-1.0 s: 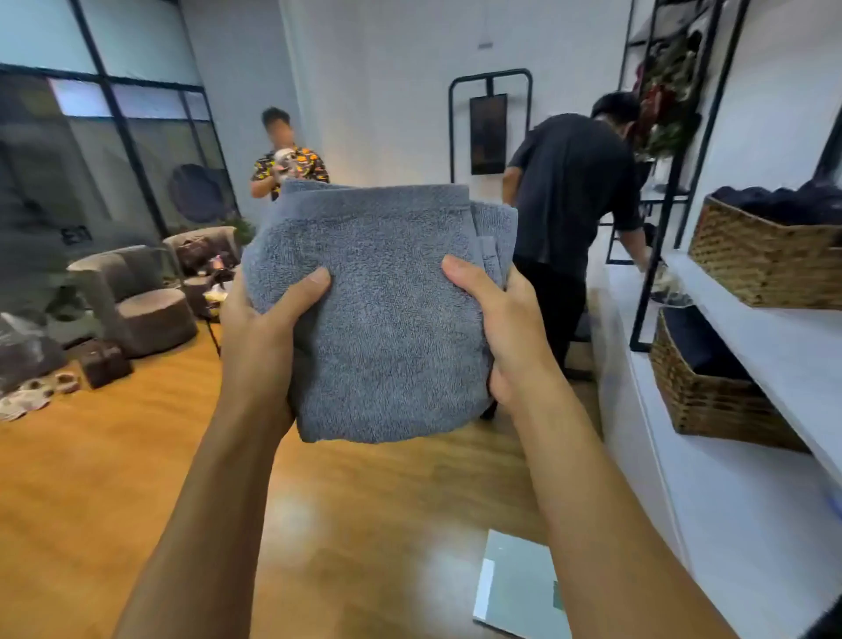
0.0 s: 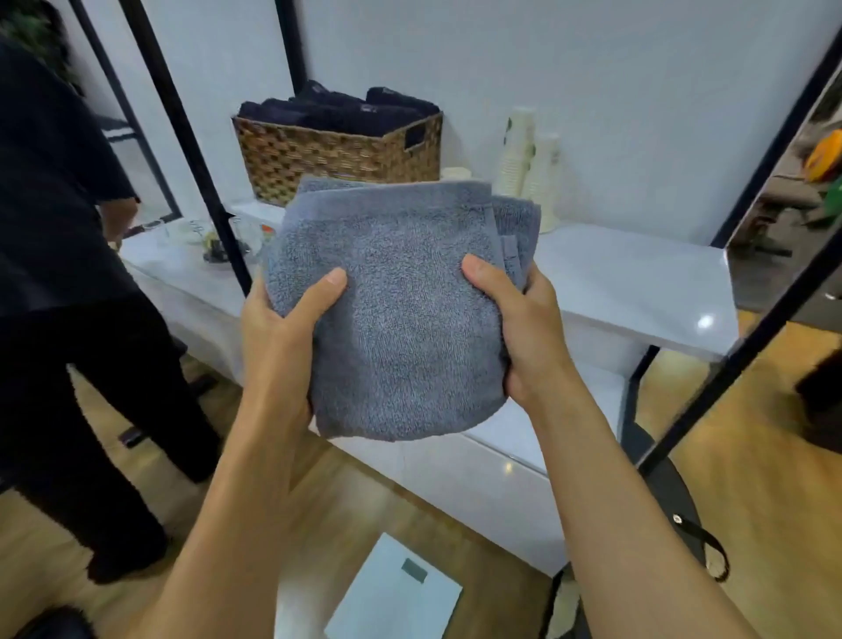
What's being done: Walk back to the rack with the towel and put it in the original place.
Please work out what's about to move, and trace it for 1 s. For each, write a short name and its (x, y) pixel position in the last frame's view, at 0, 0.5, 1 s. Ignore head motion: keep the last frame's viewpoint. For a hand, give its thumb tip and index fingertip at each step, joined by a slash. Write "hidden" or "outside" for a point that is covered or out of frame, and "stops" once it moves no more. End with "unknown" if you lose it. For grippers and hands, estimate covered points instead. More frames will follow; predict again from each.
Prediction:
folded gray towel: (401, 310) (442, 420) (527, 419)
left hand: (339, 276)/(318, 253) (416, 395)/(407, 374) (512, 398)/(506, 379)
right hand: (459, 270)/(467, 254) (473, 408)/(485, 396) (549, 406)/(559, 405)

